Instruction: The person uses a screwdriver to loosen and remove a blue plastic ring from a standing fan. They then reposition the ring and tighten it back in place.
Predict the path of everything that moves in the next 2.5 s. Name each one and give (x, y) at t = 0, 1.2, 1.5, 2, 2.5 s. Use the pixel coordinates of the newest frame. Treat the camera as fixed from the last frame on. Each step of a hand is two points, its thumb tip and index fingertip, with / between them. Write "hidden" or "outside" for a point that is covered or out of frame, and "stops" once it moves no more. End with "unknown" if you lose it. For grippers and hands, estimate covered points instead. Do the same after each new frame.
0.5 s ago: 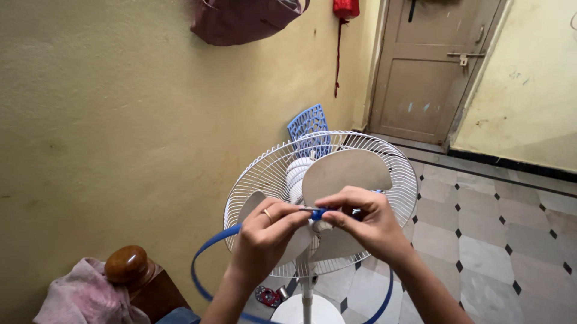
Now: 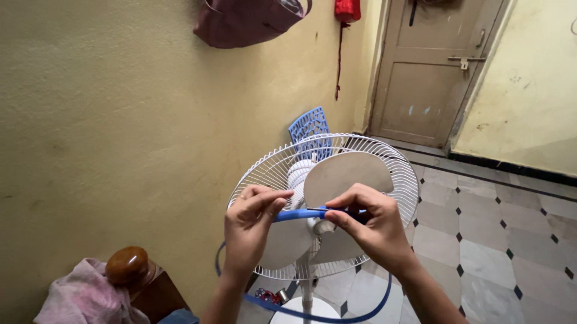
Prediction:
blue plastic ring: (316, 214) (306, 242) (308, 248) (306, 255) (310, 253)
dark-handled screwdriver: (348, 212) (340, 244) (341, 251) (340, 257) (344, 257)
left hand: (285, 202)/(289, 192) (299, 244)/(294, 227) (299, 250)/(292, 241) (297, 241)/(293, 242) (301, 254)/(291, 243)
right hand: (328, 215)/(329, 209) (317, 245)/(322, 234) (319, 251)/(324, 239) (316, 257)/(320, 246) (320, 257)/(325, 244)

